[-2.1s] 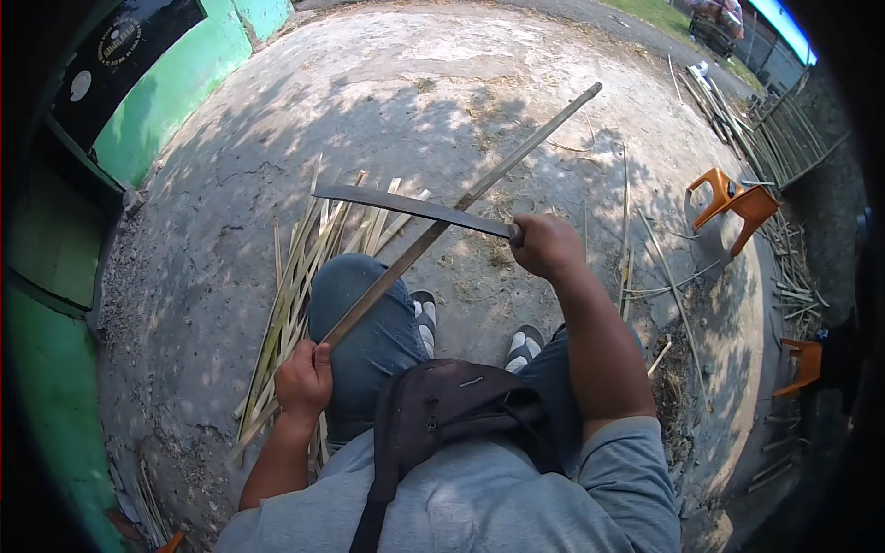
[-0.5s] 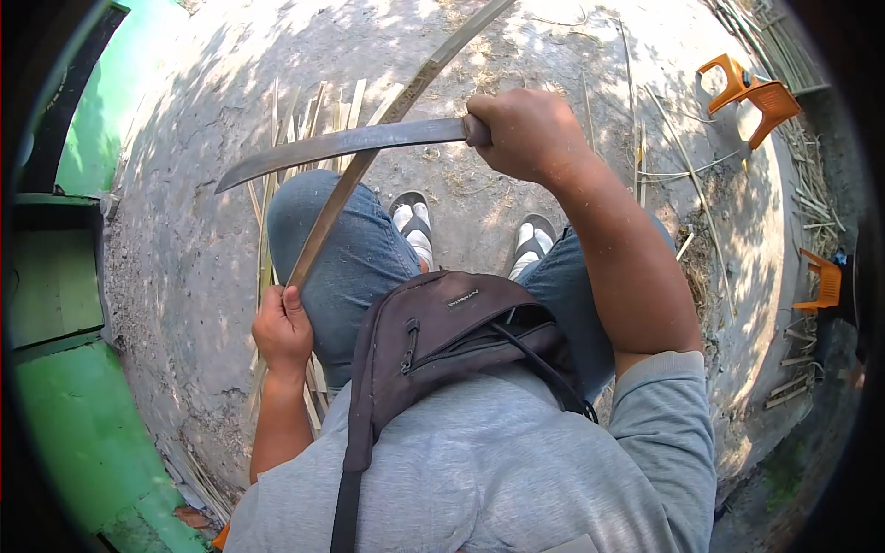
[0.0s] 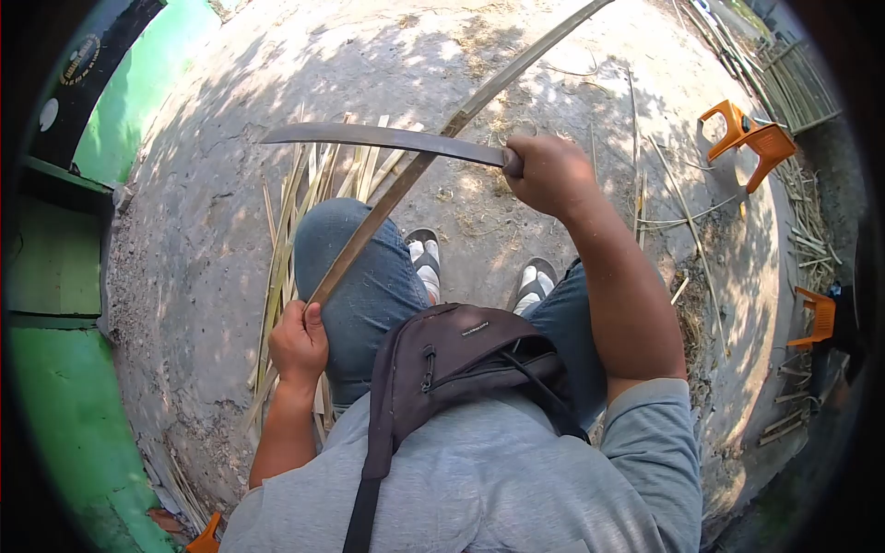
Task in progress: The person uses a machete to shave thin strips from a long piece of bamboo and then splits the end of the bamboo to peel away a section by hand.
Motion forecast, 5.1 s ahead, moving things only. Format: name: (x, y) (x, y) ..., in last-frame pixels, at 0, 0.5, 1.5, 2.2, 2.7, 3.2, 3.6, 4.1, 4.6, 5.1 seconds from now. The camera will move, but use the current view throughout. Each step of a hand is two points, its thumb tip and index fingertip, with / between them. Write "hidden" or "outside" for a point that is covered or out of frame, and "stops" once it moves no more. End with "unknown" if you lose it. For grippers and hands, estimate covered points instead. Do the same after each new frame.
machete with long steel blade: (404, 140) (407, 131) (438, 86) (390, 157) (425, 92) (489, 56) (406, 140) (489, 57) (463, 77) (379, 160)
long brown bamboo slat: (412, 171) (416, 171) (416, 170) (419, 171) (423, 167) (424, 170) (424, 167) (425, 156) (419, 156) (416, 168)
right hand: (518, 158)/(519, 159) (517, 162)/(517, 163) (532, 139)/(535, 146) (511, 156)/(516, 158) (527, 145)/(532, 149) (552, 129)/(558, 133) (521, 146)/(526, 149) (545, 130)/(555, 130) (516, 139)/(536, 138) (507, 162)/(514, 157)

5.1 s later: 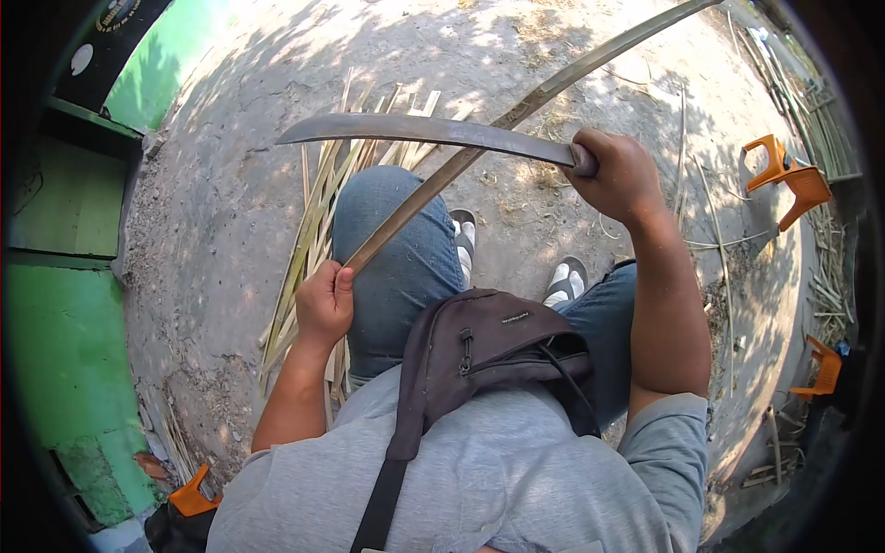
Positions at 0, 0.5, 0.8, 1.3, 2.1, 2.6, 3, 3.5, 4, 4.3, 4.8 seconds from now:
machete with long steel blade: (442, 131) (444, 99) (639, 54) (587, 78) (498, 128) (455, 124) (465, 92) (520, 69) (518, 41) (442, 140) (556, 32)
long brown bamboo slat: (477, 147) (456, 136) (505, 130) (497, 115) (438, 134) (446, 145) (471, 131) (471, 119) (504, 97) (509, 94) (542, 63)
left hand: (351, 266)/(342, 280) (348, 294)/(338, 297) (406, 352)/(383, 323) (386, 292)/(383, 298) (360, 263)/(357, 287) (364, 264)/(360, 289) (375, 264)/(366, 284) (373, 267)/(364, 286) (379, 271)/(366, 287) stops
right hand: (572, 157)/(580, 153) (571, 150)/(593, 143) (629, 121)/(640, 129) (669, 130)/(668, 137) (589, 161)/(590, 163) (560, 155)/(572, 154) (579, 156)/(581, 150) (583, 143)/(592, 141) (599, 130)/(608, 136) (568, 154)/(576, 157) (626, 132)/(628, 139)

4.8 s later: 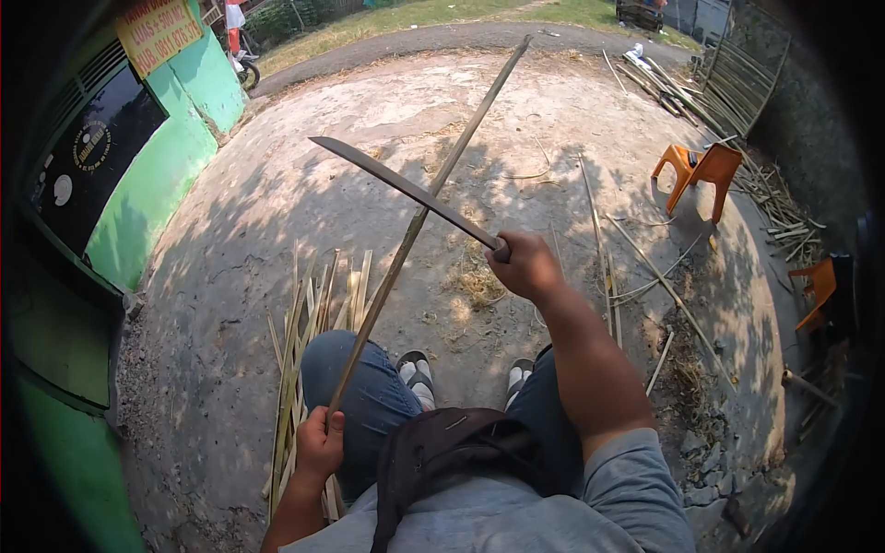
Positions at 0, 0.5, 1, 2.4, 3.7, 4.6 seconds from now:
machete with long steel blade: (418, 194) (431, 187) (367, 290) (385, 246) (360, 321) (431, 188)
long brown bamboo slat: (418, 221) (430, 239) (424, 249) (418, 267) (427, 240) (433, 232)
left hand: (341, 413)/(336, 426) (346, 415)/(336, 423) (343, 416)/(333, 425) (345, 416)/(335, 425) (356, 426)/(334, 430) (358, 426)/(336, 428)
right hand: (492, 250)/(498, 253) (497, 240)/(502, 246) (459, 274)/(470, 276) (470, 263)/(478, 265) (449, 289)/(462, 288) (497, 248)/(500, 252)

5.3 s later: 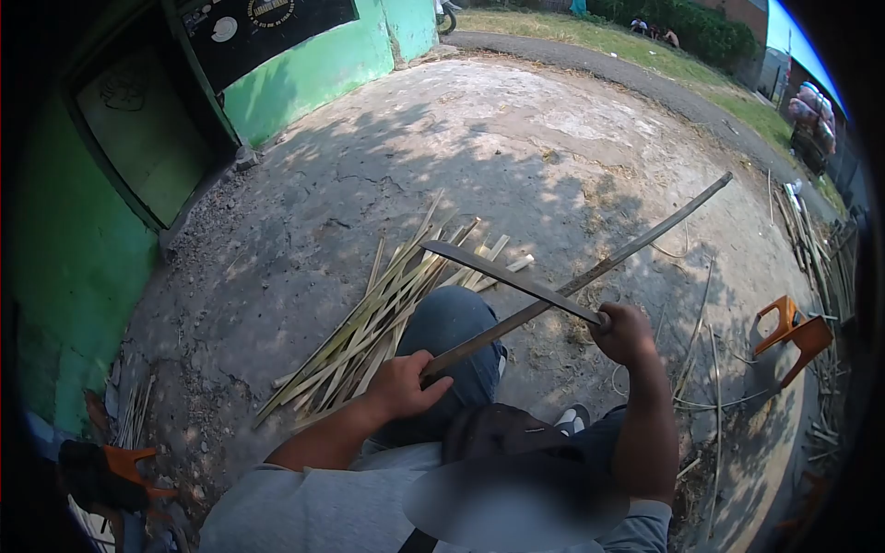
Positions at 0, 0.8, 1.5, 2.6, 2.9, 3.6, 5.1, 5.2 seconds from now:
machete with long steel blade: (523, 283) (548, 254) (504, 298) (563, 246) (576, 239) (599, 229) (601, 234) (606, 234)
long brown bamboo slat: (567, 290) (581, 277) (578, 273) (585, 271) (584, 276) (591, 275) (593, 285) (594, 287)
right hand: (600, 323)/(605, 324) (613, 309)/(617, 314) (593, 318)/(598, 324) (620, 305)/(622, 314) (630, 300)/(629, 307) (639, 300)/(639, 306) stops

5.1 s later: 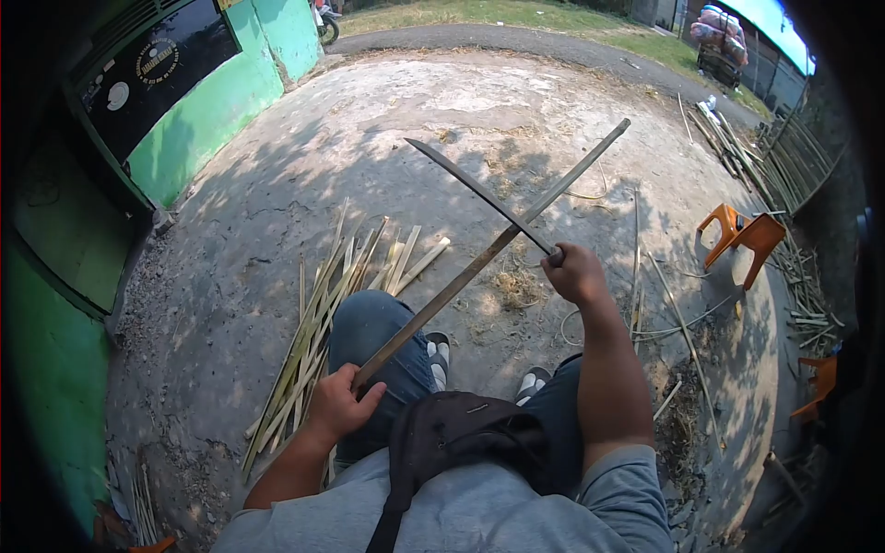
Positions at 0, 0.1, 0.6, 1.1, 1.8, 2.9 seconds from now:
machete with long steel blade: (489, 198) (495, 196) (466, 217) (431, 265) (445, 256) (416, 263)
long brown bamboo slat: (491, 250) (493, 252) (490, 253) (488, 258) (421, 290) (441, 302)
left hand: (383, 388)/(361, 383) (383, 388)/(360, 382) (383, 389)/(360, 384) (371, 384)/(355, 387) (343, 396)/(328, 397) (349, 395)/(331, 409)
right hand: (550, 255)/(552, 260) (554, 256)/(555, 261) (538, 261)/(541, 268) (521, 275)/(528, 278) (522, 274)/(530, 278) (500, 281)/(508, 285)

